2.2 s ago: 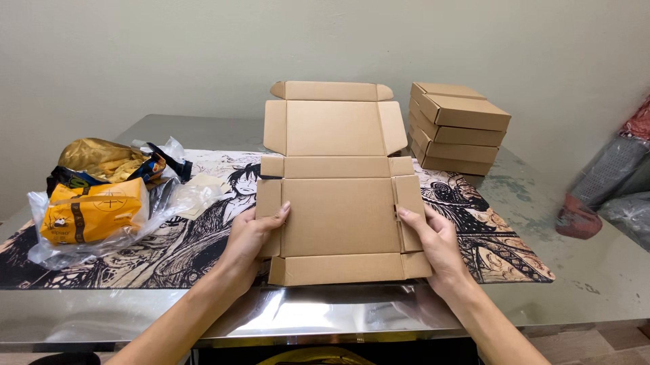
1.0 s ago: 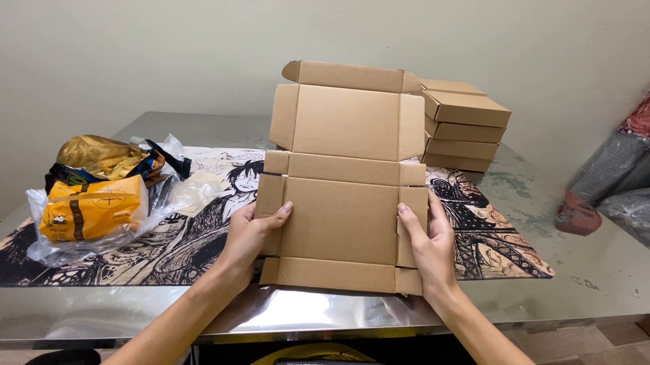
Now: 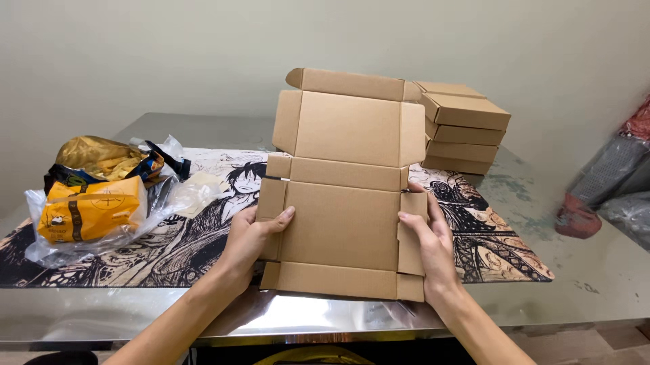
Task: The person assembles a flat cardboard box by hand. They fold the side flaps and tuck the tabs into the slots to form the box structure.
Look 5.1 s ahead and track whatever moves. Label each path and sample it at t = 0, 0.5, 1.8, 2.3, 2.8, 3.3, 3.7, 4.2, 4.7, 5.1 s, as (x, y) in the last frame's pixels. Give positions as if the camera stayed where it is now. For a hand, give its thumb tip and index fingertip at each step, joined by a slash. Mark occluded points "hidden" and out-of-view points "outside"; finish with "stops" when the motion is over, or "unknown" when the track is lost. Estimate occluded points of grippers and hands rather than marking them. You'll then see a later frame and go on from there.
unfolded brown cardboard box: (344, 187) (343, 191) (343, 194) (343, 196) (343, 195) (346, 193) (345, 197) (343, 199) (340, 202) (337, 211)
left hand: (299, 206)/(293, 210) (301, 212)/(296, 213) (297, 214)/(272, 179) (296, 214)/(277, 178) (302, 219)/(291, 176) (304, 221)/(293, 176) (305, 223)/(293, 178) (304, 218)/(290, 181) (289, 201)/(283, 197) (289, 200)/(281, 199)
right hand: (393, 215)/(405, 182) (390, 216)/(397, 182) (386, 218)/(394, 183) (384, 220)/(391, 185) (384, 221)/(392, 186) (395, 216)/(414, 172) (394, 221)/(414, 185) (387, 223)/(406, 186) (403, 213)/(405, 190) (396, 220)/(406, 192)

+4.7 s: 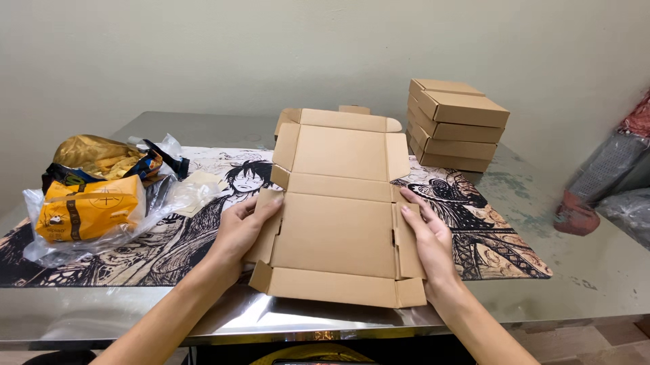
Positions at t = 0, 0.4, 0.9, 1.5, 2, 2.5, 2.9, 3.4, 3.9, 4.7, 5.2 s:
unfolded brown cardboard box: (338, 201) (335, 210) (335, 218) (341, 229) (343, 231) (342, 234) stops
left hand: (288, 199)/(281, 195) (287, 199)/(279, 198) (285, 203)/(284, 203) (295, 210)/(293, 212) (296, 213)/(296, 214) (296, 213)/(296, 212) (297, 214)/(296, 213) (301, 213)/(300, 210) (302, 214)/(300, 213) (289, 205)/(291, 217) (294, 203)/(297, 215)
right hand: (401, 212)/(403, 189) (395, 218)/(404, 190) (393, 234)/(400, 186) (395, 212)/(405, 181) (396, 208)/(416, 177) (394, 212)/(397, 182) (397, 211)/(398, 183) (398, 210)/(398, 183) (397, 207)/(398, 182) (396, 206)/(400, 183) (408, 203)/(403, 191)

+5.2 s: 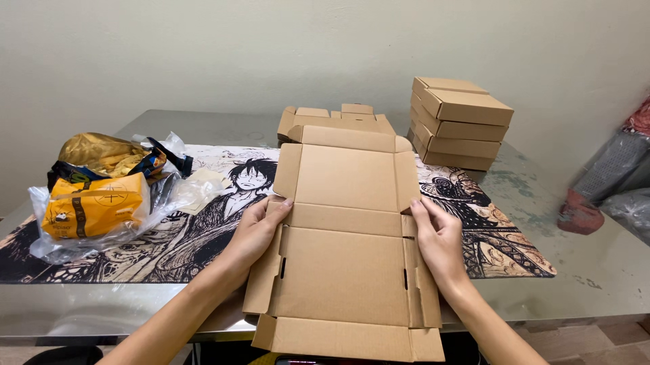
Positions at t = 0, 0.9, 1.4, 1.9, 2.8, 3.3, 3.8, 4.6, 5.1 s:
unfolded brown cardboard box: (343, 233) (348, 239) (347, 239) (342, 249) (342, 259) stops
left hand: (298, 200)/(301, 212) (294, 211)/(291, 184) (297, 199)/(294, 186) (287, 200)/(281, 190) (294, 210)/(287, 202) stops
right hand: (412, 200)/(407, 189) (408, 210)/(404, 194) (411, 207)/(407, 191) (402, 211)/(400, 198) (403, 218)/(404, 197) stops

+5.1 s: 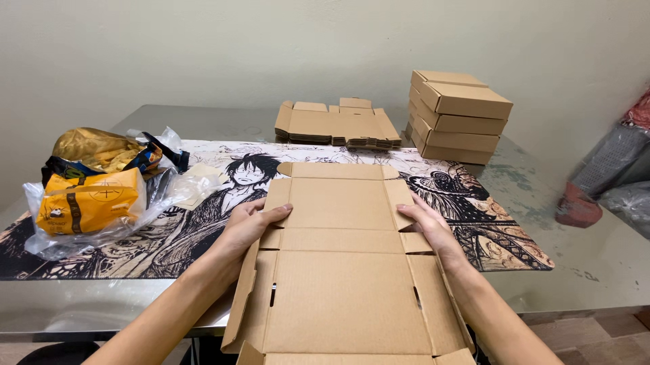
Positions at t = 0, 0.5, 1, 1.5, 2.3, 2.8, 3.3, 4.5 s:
unfolded brown cardboard box: (341, 254) (342, 255) (342, 256) (342, 259) (343, 262) (346, 264) (349, 269) (342, 261)
left hand: (292, 208)/(287, 198) (292, 208)/(287, 198) (291, 209)/(288, 200) (294, 215)/(294, 206) (293, 217)/(282, 188) (292, 218)/(289, 191) (290, 223)/(287, 180) (287, 218)/(287, 185)
right hand: (399, 212)/(400, 191) (400, 214)/(401, 192) (401, 210)/(403, 191) (407, 213)/(410, 186) (399, 224)/(387, 192) (399, 222)/(389, 191) (400, 220)/(389, 191) (395, 199)/(389, 194)

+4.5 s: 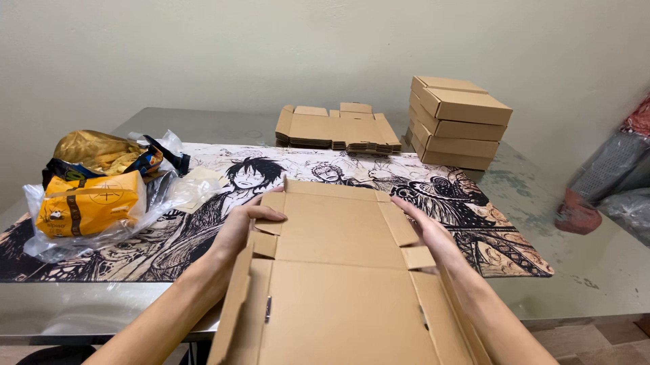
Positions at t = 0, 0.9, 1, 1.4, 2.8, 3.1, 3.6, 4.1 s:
unfolded brown cardboard box: (341, 267) (311, 178) (312, 182) (313, 179) (322, 182) stops
left hand: (286, 223)/(287, 190) (266, 192)/(266, 197) (232, 184)/(230, 185) (211, 192)/(223, 189) (229, 206)/(225, 187) stops
right hand: (394, 205)/(388, 199) (398, 214)/(387, 210) (397, 214)/(387, 208) (395, 214)/(387, 206) (397, 214)/(390, 212) stops

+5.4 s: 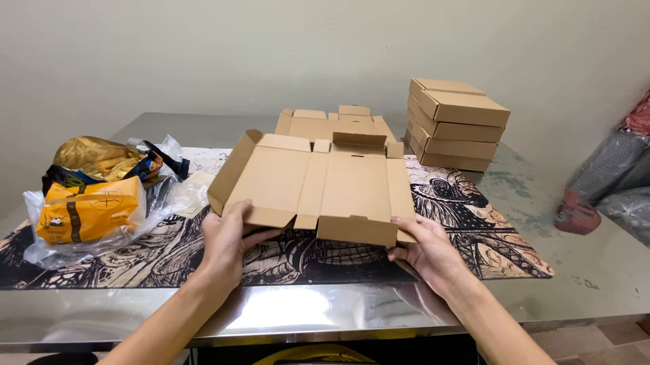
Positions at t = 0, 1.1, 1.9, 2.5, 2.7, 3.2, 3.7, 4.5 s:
left hand: (249, 198)/(236, 200) (265, 206)/(273, 197) (275, 201)/(270, 191) (260, 213)/(268, 194) (270, 209)/(284, 183) (262, 212)/(271, 194) (268, 209)/(267, 192) (280, 205)/(273, 196)
right hand: (392, 219)/(387, 216) (377, 230)/(376, 227) (373, 236)/(371, 232) (360, 253)/(359, 246) (356, 256)/(355, 248) (359, 253)/(357, 245) (359, 253)/(357, 245) (366, 233)/(367, 238)

